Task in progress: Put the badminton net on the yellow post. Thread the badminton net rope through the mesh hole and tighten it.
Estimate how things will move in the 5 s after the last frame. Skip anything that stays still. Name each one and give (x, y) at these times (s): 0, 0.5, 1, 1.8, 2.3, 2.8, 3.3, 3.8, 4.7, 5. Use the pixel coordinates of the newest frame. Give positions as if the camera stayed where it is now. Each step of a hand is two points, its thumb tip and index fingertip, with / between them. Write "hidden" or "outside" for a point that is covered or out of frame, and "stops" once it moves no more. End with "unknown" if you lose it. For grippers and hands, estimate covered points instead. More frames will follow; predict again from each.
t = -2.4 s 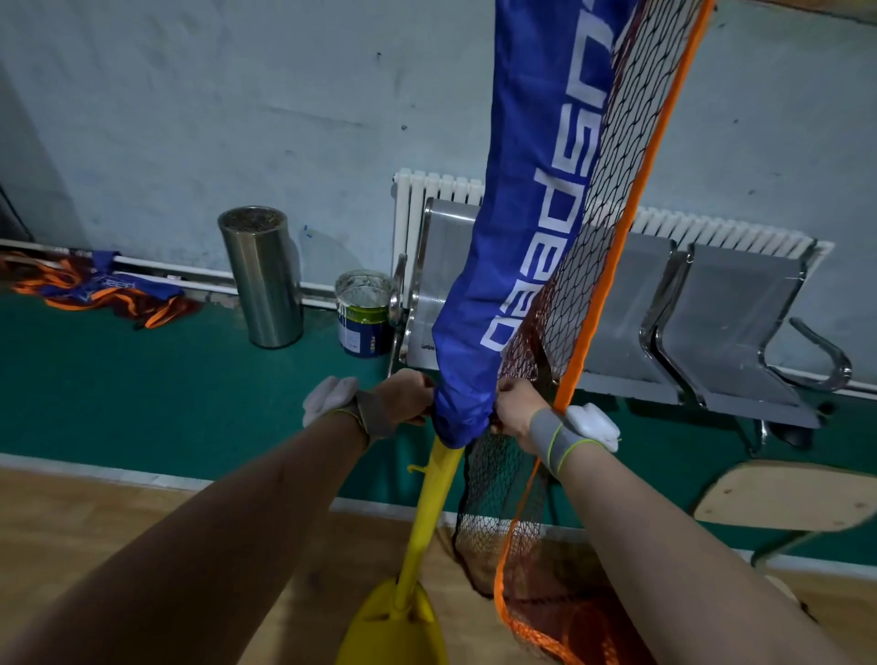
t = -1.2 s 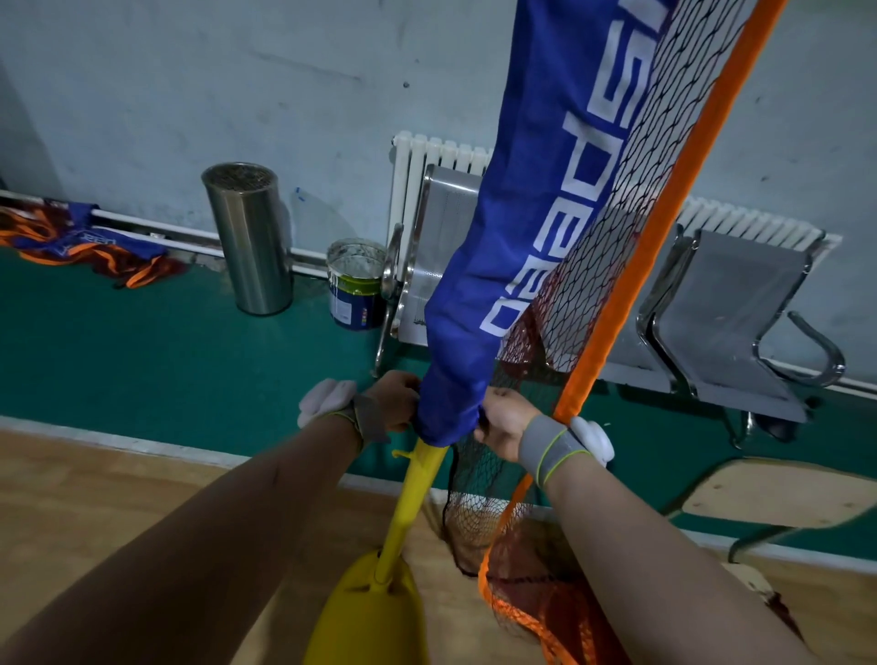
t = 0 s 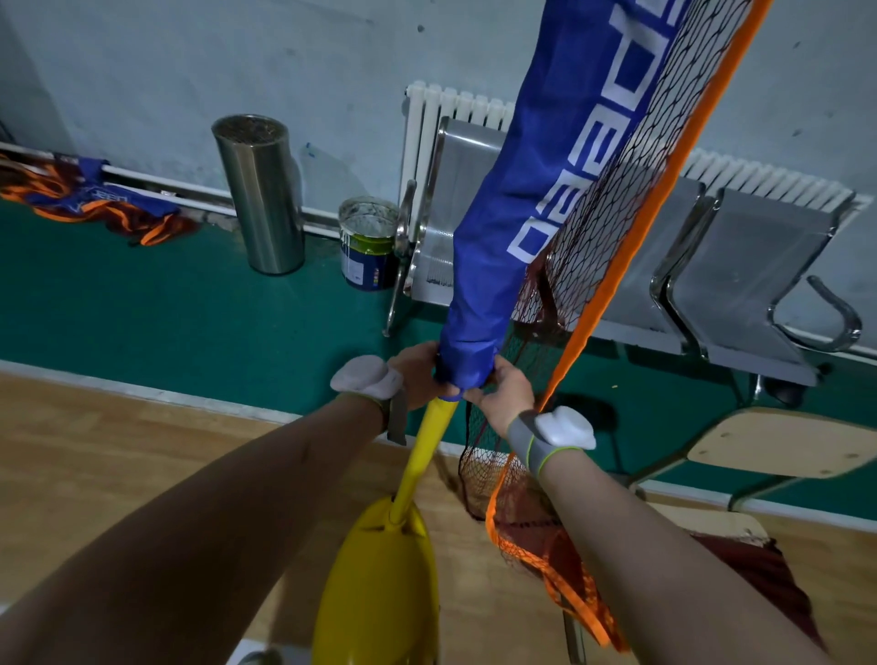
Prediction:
badminton net with blue sleeve and orange trim: (548, 274) (545, 277) (539, 286) (526, 316) (531, 345) (528, 356) (527, 379) (528, 402) (542, 457) (561, 502)
left hand: (462, 389)/(451, 360) (447, 417)/(422, 385) (434, 433)/(418, 397) (472, 447)/(468, 445) (466, 452)/(478, 435) (503, 462)/(505, 460) (514, 510)/(508, 497) (480, 520)/(480, 517) (533, 595)/(545, 576) (546, 615)/(536, 587)
right hand: (466, 390)/(474, 361) (496, 398)/(512, 367) (469, 415)/(477, 390) (495, 446)/(494, 437) (515, 474)/(508, 464) (523, 491)/(542, 497) (542, 527)/(539, 518) (541, 567)/(549, 583) (574, 629)/(577, 628) (597, 654)/outside

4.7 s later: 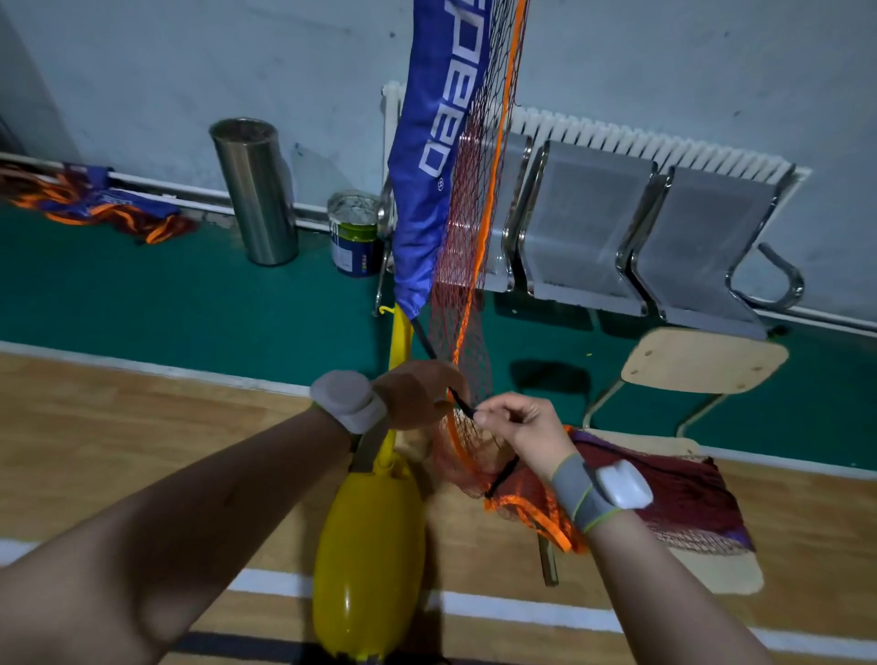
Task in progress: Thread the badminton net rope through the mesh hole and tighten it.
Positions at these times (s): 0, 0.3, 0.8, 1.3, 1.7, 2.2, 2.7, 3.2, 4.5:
badminton net with blue sleeve and orange trim: (452, 308) (462, 330) (461, 327) (447, 338) (429, 356) (420, 356) (459, 366) (473, 385) (475, 478)
left hand: (449, 402)/(461, 396) (455, 409)/(452, 399) (435, 419)/(418, 413) (426, 460)/(451, 448) (404, 471)/(410, 459) (383, 458)/(388, 444) (484, 505)/(516, 493) (477, 516)/(483, 516) (424, 631)/(447, 647)
right hand: (475, 418)/(475, 414) (490, 432)/(504, 435) (498, 419)/(510, 442) (451, 466)/(457, 485) (442, 512)/(463, 521) (478, 498)/(473, 509) (530, 520)/(521, 510) (546, 553)/(580, 578) outside

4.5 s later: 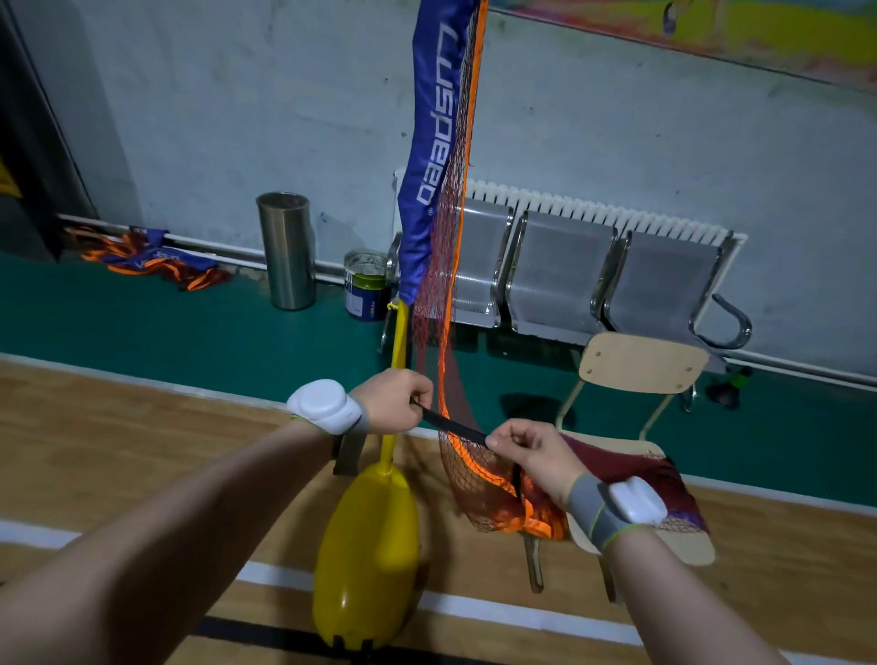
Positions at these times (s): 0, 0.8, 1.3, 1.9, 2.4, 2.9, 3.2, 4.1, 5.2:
badminton net with blue sleeve and orange trim: (436, 315) (433, 356) (435, 367) (487, 393) (495, 424) (462, 425) (465, 448) (444, 506) (555, 575)
left hand: (409, 407)/(421, 415) (434, 475)/(452, 475) (419, 453)/(425, 453) (498, 492)/(535, 481) (497, 533)/(502, 535) (436, 534)/(456, 519) (465, 579)/(521, 555) (394, 603)/(395, 593) outside
right hand: (485, 440)/(491, 450) (465, 510)/(464, 506) (483, 521)/(503, 533) (547, 552)/(541, 546) (546, 586)/(559, 585) (517, 591)/(515, 595) (513, 644)/(501, 611) outside outside

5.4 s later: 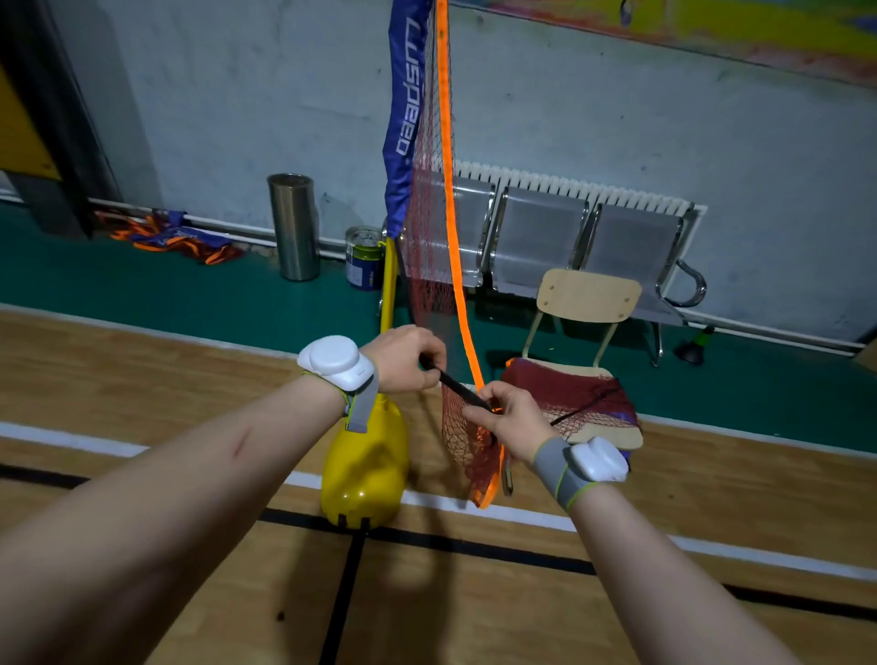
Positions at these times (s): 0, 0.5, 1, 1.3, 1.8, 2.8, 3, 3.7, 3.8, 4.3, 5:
badminton net with blue sleeve and orange trim: (438, 288) (426, 290) (405, 303) (404, 309) (379, 308) (387, 334) (405, 347) (407, 384) (411, 389) (444, 434) (361, 452)
left hand: (433, 373)/(437, 375) (395, 371)/(399, 373) (392, 402)/(432, 376) (397, 417)/(428, 420) (351, 401)/(359, 405) (392, 456)/(434, 450) (424, 489)/(432, 480) (369, 485)/(363, 483) (368, 491)/(365, 488) (419, 583)/(460, 562) (328, 590)/(333, 574)
right hand: (463, 410)/(475, 410) (461, 420)/(462, 422) (436, 438)/(432, 426) (450, 451)/(442, 441) (424, 458)/(430, 466) (431, 492)/(431, 473) (454, 506)/(451, 488) (463, 560)/(470, 571) (463, 569)/(467, 578) (468, 647)/(461, 611) (385, 658)/outside

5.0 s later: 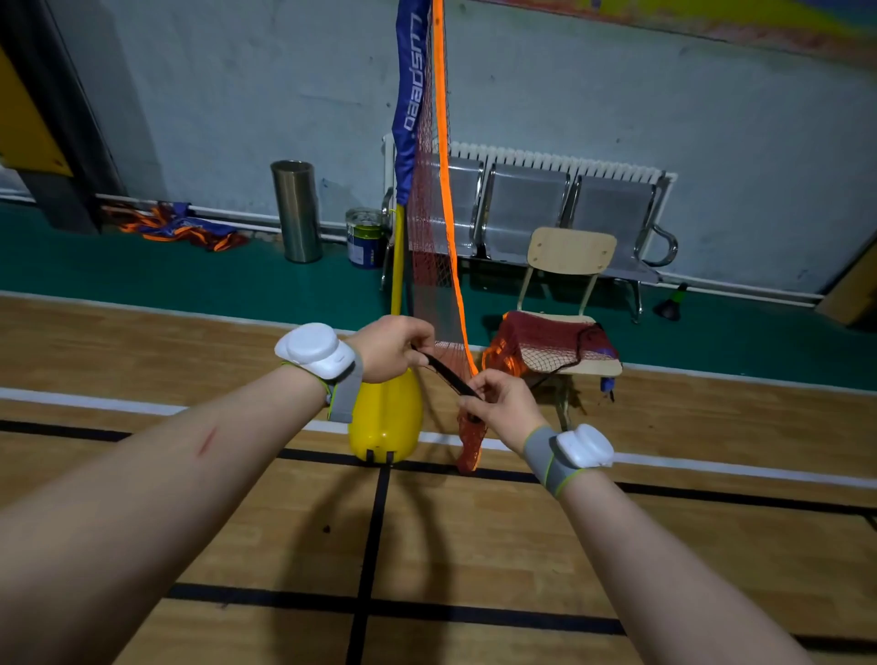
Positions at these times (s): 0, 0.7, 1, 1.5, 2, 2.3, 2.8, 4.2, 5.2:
badminton net with blue sleeve and orange trim: (438, 281) (413, 299) (433, 314) (452, 316) (466, 319) (496, 324) (501, 372) (436, 447) (410, 468)
left hand: (426, 354)/(426, 350) (389, 380)/(397, 378) (438, 423)/(457, 415) (465, 423)/(461, 425) (448, 417)/(443, 420) (503, 455)/(513, 444) (531, 494)/(508, 488) (450, 623)/(452, 597) (360, 607)/(357, 602)
right hand: (457, 402)/(467, 399) (447, 421)/(444, 417) (460, 447)/(455, 436) (483, 455)/(497, 459) (501, 457)/(498, 452) (522, 471)/(518, 462) (538, 526)/(554, 527) outside/(477, 637) outside

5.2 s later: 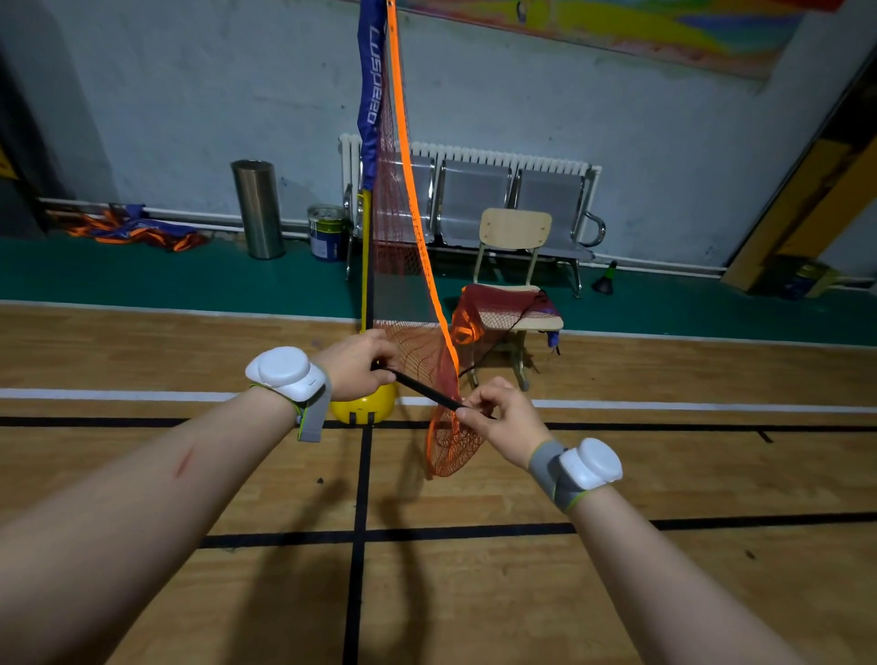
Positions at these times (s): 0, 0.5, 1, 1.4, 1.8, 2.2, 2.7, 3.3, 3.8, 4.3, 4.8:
badminton net with blue sleeve and orange trim: (418, 288) (425, 288) (469, 299) (481, 303) (482, 315) (480, 319) (487, 339) (463, 337) (443, 350) (425, 372) (489, 378)
left hand: (394, 373)/(392, 373) (413, 370)/(413, 367) (488, 392)/(502, 367) (518, 412)/(514, 404) (500, 400)/(494, 404) (483, 399)/(476, 405) (467, 408)/(463, 413) (470, 444)/(495, 431) (475, 459)/(471, 459) (419, 454)/(412, 455) (486, 471)/(500, 462)
right hand: (458, 411)/(461, 411) (483, 407)/(487, 410) (518, 417)/(516, 417) (537, 422)/(542, 418) (534, 427)/(546, 424) (530, 429)/(546, 430) (549, 452)/(555, 457) (513, 475)/(504, 461) (498, 508)/(506, 501) (496, 527)/(508, 528) (562, 534)/(548, 521)

